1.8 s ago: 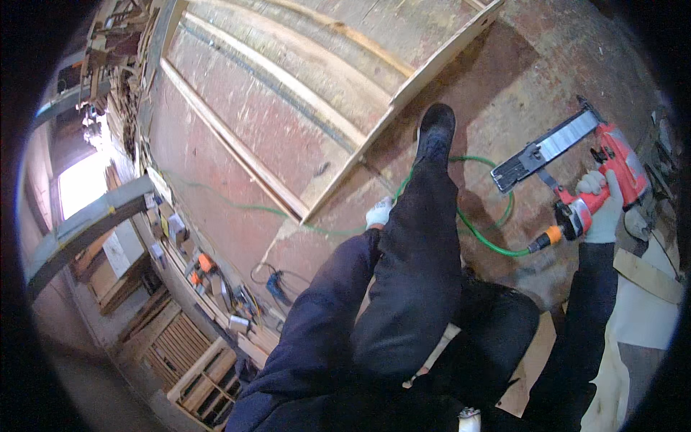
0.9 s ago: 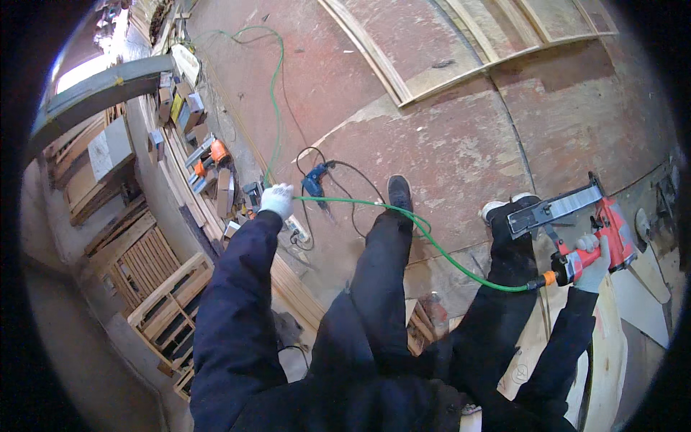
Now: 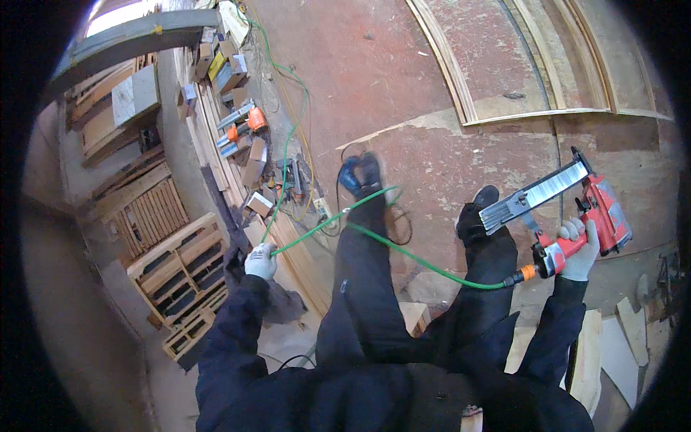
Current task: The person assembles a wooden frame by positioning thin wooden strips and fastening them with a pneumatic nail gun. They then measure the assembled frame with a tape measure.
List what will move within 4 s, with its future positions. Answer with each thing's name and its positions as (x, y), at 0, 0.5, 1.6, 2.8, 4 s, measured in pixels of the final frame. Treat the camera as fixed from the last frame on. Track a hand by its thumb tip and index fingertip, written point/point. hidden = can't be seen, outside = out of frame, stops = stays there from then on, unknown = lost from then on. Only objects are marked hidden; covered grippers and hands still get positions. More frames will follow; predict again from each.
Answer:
red pneumatic nail gun: (578, 216) (520, 249) (467, 172) (467, 172) (455, 172)
green air hose: (329, 221) (320, 192) (377, 62) (434, 113) (434, 113)
left hand: (273, 252)/(273, 247) (253, 175)/(256, 169) (384, 118)/(392, 108) (458, 107)/(475, 106) (457, 98)/(472, 96)
right hand: (590, 218)/(583, 231) (537, 254)/(528, 264) (470, 167)/(465, 173) (461, 166)/(460, 168) (450, 174)/(444, 176)

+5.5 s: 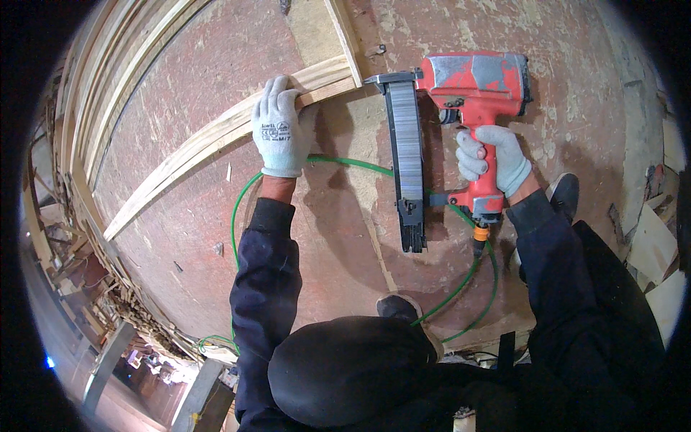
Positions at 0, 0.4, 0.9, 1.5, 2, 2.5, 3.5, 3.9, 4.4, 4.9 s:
red pneumatic nail gun: (466, 124) (466, 120) (462, 121) (461, 119) (461, 118) (463, 100) (462, 93) (466, 94) (465, 94) (468, 101)
long thin wooden strip: (205, 144) (206, 143) (206, 140) (206, 140) (207, 138) (208, 138) (198, 145) (197, 144) (201, 141) (190, 147)
left hand: (311, 106)/(298, 92) (312, 107)/(298, 92) (311, 106)/(299, 93) (312, 105)/(299, 92) (311, 107)/(299, 92) (310, 107)/(299, 94) (294, 74)/(289, 76) (301, 60)/(294, 71) stops
right hand: (480, 134)/(474, 145) (477, 123)/(484, 145) (471, 127)/(477, 147) (470, 127)/(475, 145) (473, 125)/(479, 145) (475, 111)/(482, 129) (478, 105)/(486, 127) (478, 104)/(487, 127) (479, 104)/(486, 127) (486, 107)/(493, 110)

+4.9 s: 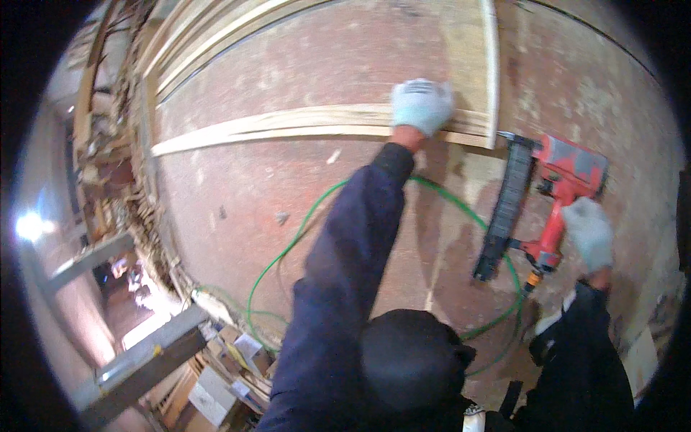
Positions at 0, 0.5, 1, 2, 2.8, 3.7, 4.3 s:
red pneumatic nail gun: (556, 192) (534, 227) stops
long thin wooden strip: (308, 116) (285, 121) (285, 121) (272, 121) (278, 120) (293, 119) (297, 118)
left hand: (441, 92)/(430, 101) (444, 82)/(439, 97) (443, 80)/(439, 91) (398, 86)/(394, 94) (402, 89)/(395, 100) (395, 91)/(396, 92) (399, 91)/(396, 99)
right hand: (565, 201)/(568, 206) (472, 116)/(477, 113) (458, 105)/(465, 104) (454, 101)/(467, 101) (440, 103)/(444, 101) (433, 100)/(446, 102) (446, 105)/(449, 103)

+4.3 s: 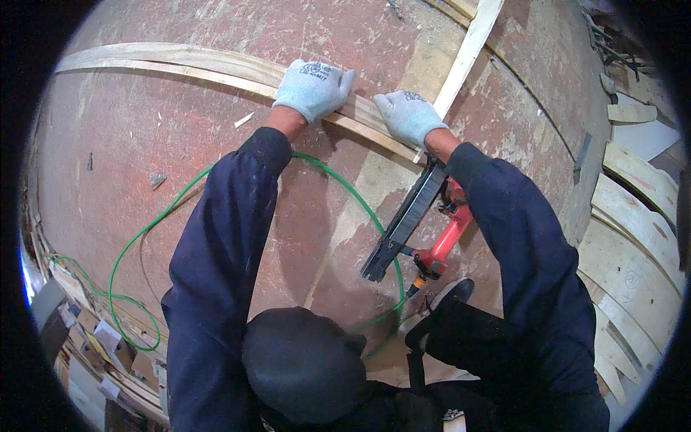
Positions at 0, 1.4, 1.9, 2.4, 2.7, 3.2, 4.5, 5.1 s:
red pneumatic nail gun: (445, 216) (457, 213) (455, 209) (460, 212) (481, 222) (499, 200) (462, 224) (459, 227)
long thin wooden strip: (221, 62) (234, 65) stops
left hand: (346, 76)/(335, 82) (395, 112)/(386, 110) (402, 122)/(389, 114) (383, 146)/(397, 113) (382, 146)/(396, 114) (387, 151)/(397, 117) stops
right hand: (383, 108)/(383, 107) (464, 219)/(467, 218) (452, 212)/(442, 212) (456, 215)/(449, 221) (471, 226)/(462, 242) (477, 208)/(473, 221) (463, 227)/(453, 242) (460, 232)/(448, 239)

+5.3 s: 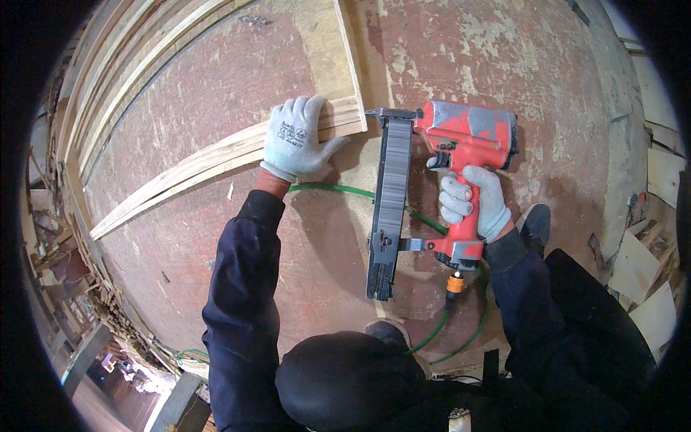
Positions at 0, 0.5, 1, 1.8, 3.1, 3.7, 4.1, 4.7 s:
red pneumatic nail gun: (451, 164) (452, 164) (490, 93) outside (466, 16) outside outside outside
green air hose: (333, 188) (333, 188) (333, 188) (299, 361) (204, 261) stops
long thin wooden strip: (208, 158) (205, 159) (159, 182) stops
long thin wooden strip: (160, 50) (160, 50) (160, 50) (160, 50) (160, 50) (184, 33) stops
left hand: (344, 138)/(325, 103) (342, 136)/(323, 97) (364, 240)/(364, 216) (238, 428)/(227, 428) (295, 66)/(282, 72) outside outside outside
right hand: (470, 166)/(464, 184) (469, 164)/(445, 169) (515, 87)/(511, 116) outside outside/(474, 14) outside/(477, 1) outside/(500, 7) outside

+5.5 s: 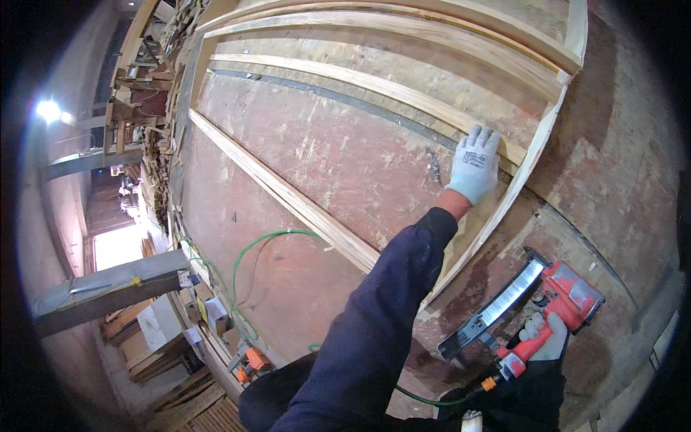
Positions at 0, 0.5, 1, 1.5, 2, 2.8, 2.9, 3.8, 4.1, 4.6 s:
red pneumatic nail gun: (545, 310) (547, 309) (545, 309) (545, 306) (577, 235) (567, 236) (568, 235) (568, 234) stops
long thin wooden strip: (378, 84) (378, 84) (364, 82) (367, 82) (370, 83) (390, 86) stops
left hand: (496, 157)/(495, 134) (492, 156)/(495, 138) (492, 157)/(495, 140) (488, 153)/(493, 139) (459, 136)/(468, 111) (485, 149)/(503, 130) stops
right hand: (556, 312)/(544, 325) (557, 309)/(544, 324) (558, 307)/(548, 320) (559, 309)/(550, 314) (576, 244)/(573, 256) (563, 247)/(559, 247) (566, 246)/(560, 249) (568, 243)/(565, 251) (565, 241)/(563, 250) (561, 239)/(560, 251)

